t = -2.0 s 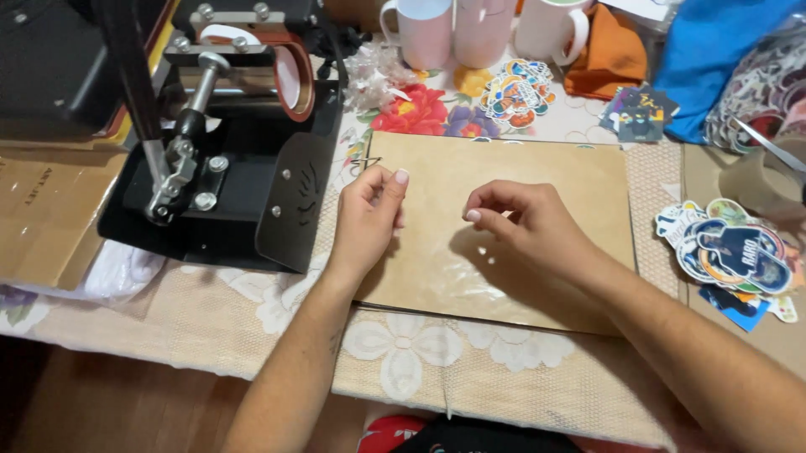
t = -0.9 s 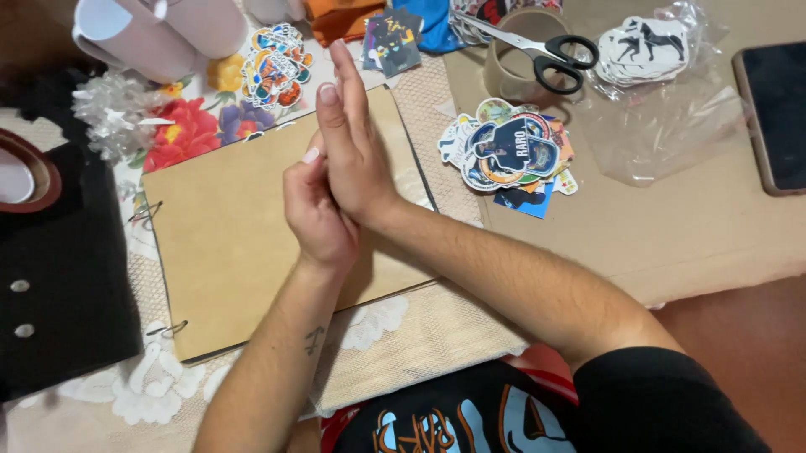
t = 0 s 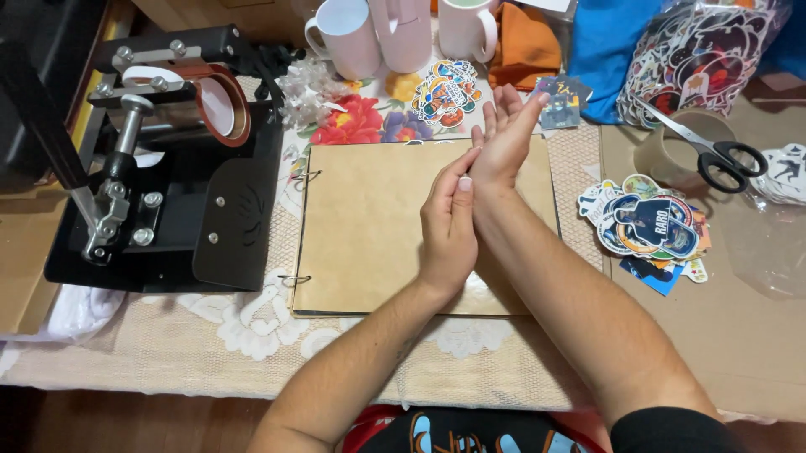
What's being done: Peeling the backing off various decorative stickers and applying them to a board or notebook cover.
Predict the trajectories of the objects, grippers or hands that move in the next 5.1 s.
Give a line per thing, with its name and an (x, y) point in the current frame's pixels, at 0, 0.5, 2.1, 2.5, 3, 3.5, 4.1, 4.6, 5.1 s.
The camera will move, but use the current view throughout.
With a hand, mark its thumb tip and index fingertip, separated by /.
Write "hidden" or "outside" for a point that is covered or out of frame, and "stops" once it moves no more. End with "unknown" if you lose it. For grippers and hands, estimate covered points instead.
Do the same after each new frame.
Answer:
left hand: (464, 181)/(476, 151) (240, 29)/(276, 70) (287, 70)/(301, 70) (284, 73)/(301, 68) (468, 315)/(464, 299) (293, 220)/(295, 232) (218, 215)/(222, 248) (67, 245)/(87, 262) (86, 255)/outside
right hand: (544, 100)/(503, 83) (515, 145)/(492, 151) outside/(316, 420) (477, 372)/(456, 318) (585, 306)/(545, 286) (570, 324)/(548, 289) (543, 289)/(542, 255) (335, 171)/(334, 159) (310, 148)/(322, 153)

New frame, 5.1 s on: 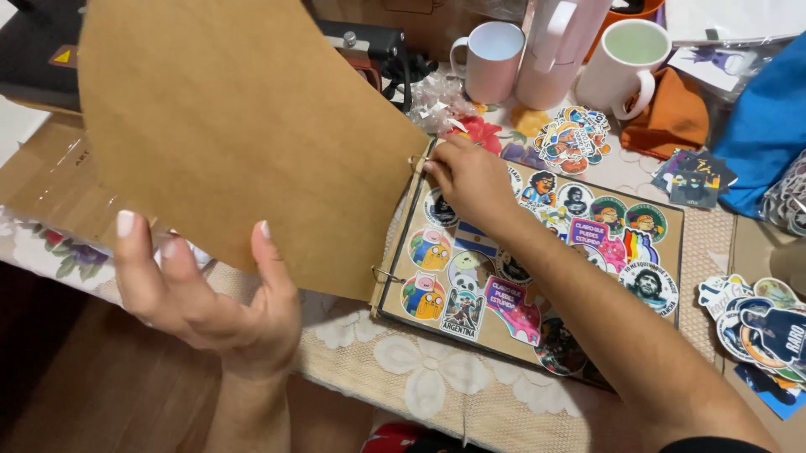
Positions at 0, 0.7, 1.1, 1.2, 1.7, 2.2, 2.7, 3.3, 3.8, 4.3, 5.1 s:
ring-bound kraft sticker album: (531, 262) (681, 376) (618, 244) (593, 246) (561, 283) (535, 268) (525, 258) stops
green rectangular sticker: hidden hidden hidden hidden (634, 372) (612, 364) (632, 359) (608, 351) (664, 373) (605, 298) (609, 324)
pink and purple text sticker: (513, 308) outside (598, 367) (559, 327) (530, 317) (531, 325) (577, 342) stops
round dark portrait sticker: (563, 346) (608, 393) (646, 432) (603, 387) (558, 345) (537, 337) (547, 340) (561, 343) stops
round orange cartoon sticker: hidden hidden hidden hidden (569, 307) (548, 300) (558, 303) stops
round orange cartoon sticker: hidden hidden hidden hidden (629, 316) (604, 305) stops
left hand: (251, 227)/(175, 243) (621, 291)/(631, 187) (661, 263)/(673, 220) (639, 255)/(657, 222) (591, 271)/(618, 264) (662, 333)/(684, 333) (603, 392)/(630, 382) (579, 294)/(616, 291) (587, 296)/(612, 292) (573, 298)/(563, 270) (586, 328)/(581, 296)
right hand: (430, 164)/(439, 170) outside (513, 18)/(529, 30) (454, 79)/(472, 82) (495, 189)/(502, 139) (717, 303)/(702, 270) (674, 300)/(699, 248) (611, 338)/(617, 323) (686, 376)/(678, 373) (650, 311)/(643, 294) (626, 341)/(633, 367)

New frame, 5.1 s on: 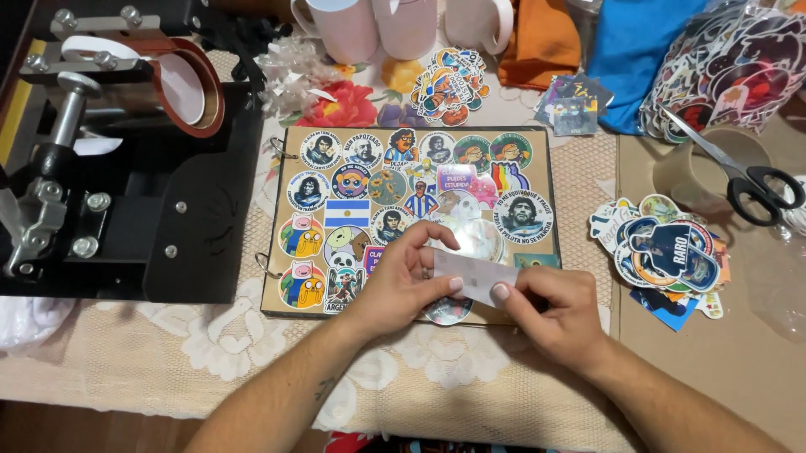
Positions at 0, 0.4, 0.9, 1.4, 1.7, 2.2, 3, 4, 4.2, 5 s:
green rectangular sticker: (474, 277) (465, 277) (479, 271) (487, 250) (475, 251) (506, 285) (665, 255) stops
pink and purple text sticker: (400, 320) (400, 320) (400, 320) (400, 320) (400, 320) (400, 320) (400, 320) (375, 280) (373, 275) (460, 216)
left hand: (464, 284)/(455, 251) (474, 286)/(455, 242) (471, 295)/(466, 239) (453, 269)/(461, 224) (461, 271)/(454, 233) (429, 237)/(441, 227) (394, 221)/(413, 211) (385, 313)/(350, 303) (383, 329)/(348, 316) (463, 221)/(448, 222)
right hand: (499, 288)/(514, 312) (490, 292)/(500, 312) (500, 278)/(515, 301) (511, 258)/(515, 272) (511, 261)/(509, 268) (575, 323)/(553, 312) (479, 335)/(478, 303) (400, 298)/(396, 281) (408, 277)/(407, 270) (484, 223)/(476, 218)

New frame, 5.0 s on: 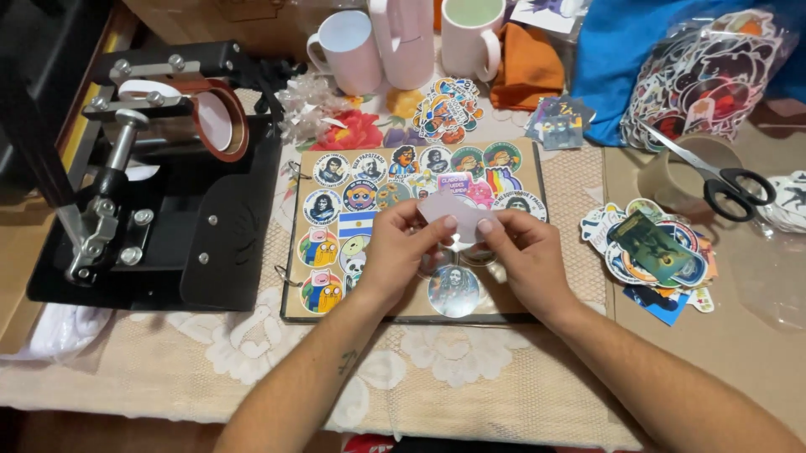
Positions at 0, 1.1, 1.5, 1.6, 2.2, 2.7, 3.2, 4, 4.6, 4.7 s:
pink and purple text sticker: (455, 216) (464, 246) (463, 244) (467, 244) (598, 209) (610, 235) stops
round dark portrait sticker: (453, 291) (453, 291) (453, 291) (453, 291) (453, 291) (441, 297) (450, 307) (464, 266) (469, 271) (473, 271)
left hand: (460, 225)/(447, 228) (462, 255)/(468, 238) (455, 249)/(454, 231) (450, 247)/(453, 227) (415, 225)/(430, 220) (419, 220)/(436, 238) (430, 224)/(442, 238) (466, 276)/(462, 260) (463, 266)/(469, 249) (461, 265)/(471, 248)
right hand: (479, 227)/(472, 224) (475, 232)/(469, 231) (475, 229)/(469, 232) (479, 226)/(472, 230) (627, 220)/(611, 213) (439, 321)/(437, 272) (462, 308)/(459, 308) (473, 280)/(476, 293) (484, 276)/(491, 292) (484, 277)/(493, 294)

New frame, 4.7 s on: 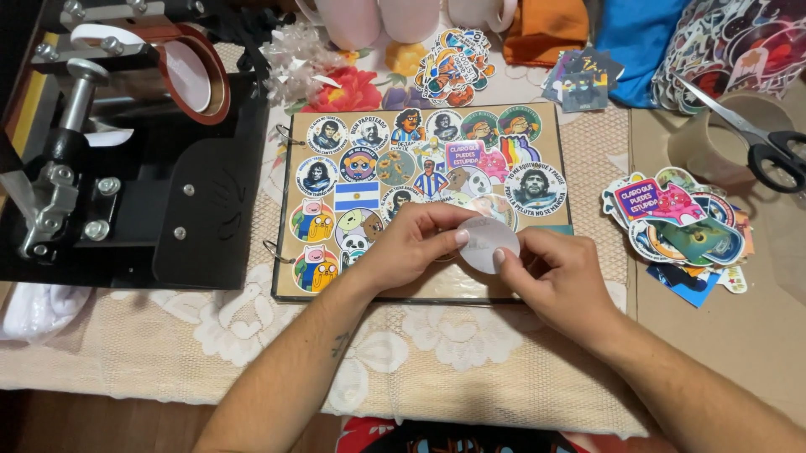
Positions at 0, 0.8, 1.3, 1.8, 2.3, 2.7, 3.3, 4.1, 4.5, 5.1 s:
round dark portrait sticker: (487, 244) (503, 233) (658, 227) (669, 212) stops
round orange cartoon sticker: (441, 233) (441, 233) (441, 233) (432, 235) (463, 208) (427, 230) (436, 244) (450, 240) (464, 245) (667, 212)
left hand: (475, 236)/(486, 218) (453, 216)/(474, 211) (367, 151)/(384, 174) (425, 296)/(409, 205) (428, 276)/(410, 206) (438, 235)/(420, 225) (437, 238)/(435, 237) (433, 245)/(434, 242) (431, 252)/(438, 251) (375, 198)/(375, 233)
right hand: (501, 250)/(510, 270) (512, 240)/(528, 259) (621, 241)/(631, 227) (432, 266)/(432, 235) (489, 198)/(488, 214) (441, 247)/(442, 245) (446, 251)/(462, 275) (460, 245)/(482, 266) (475, 250)/(496, 275) (659, 208)/(673, 215)

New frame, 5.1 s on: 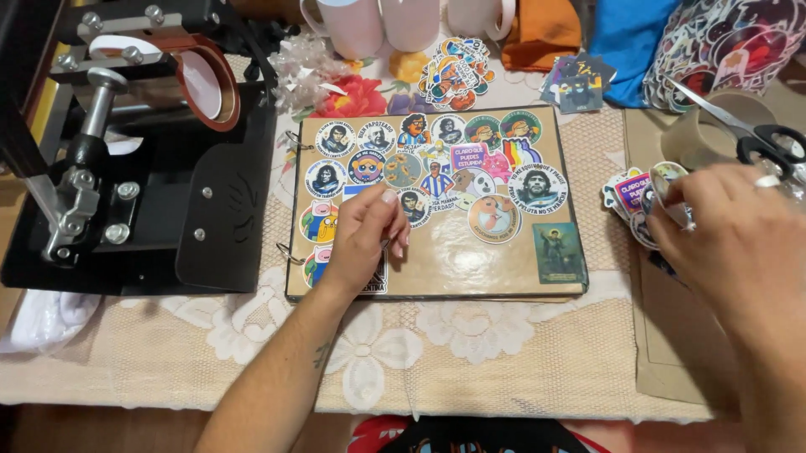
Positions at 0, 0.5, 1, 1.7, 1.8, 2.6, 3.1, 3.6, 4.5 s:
round orange cartoon sticker: (671, 201) (632, 220) stops
round orange cartoon sticker: (494, 219) (492, 220) (491, 206) (467, 230) (470, 240) (473, 257) (475, 257) (474, 256) (477, 266)
left hand: (394, 195)/(393, 230) (405, 204)/(429, 198) (422, 234)/(442, 243) (463, 238)/(455, 245) (465, 245)/(453, 254) (472, 254)/(463, 271) (481, 268)/(457, 275) (472, 269)/(468, 253) (477, 269)/(473, 271)
right hand: (664, 198)/(677, 204) (489, 261)/(486, 207) (509, 201)/(512, 204) (492, 227)/(489, 237) (484, 238)/(482, 244) (487, 241)/(506, 282) (489, 243)/(505, 280) stops

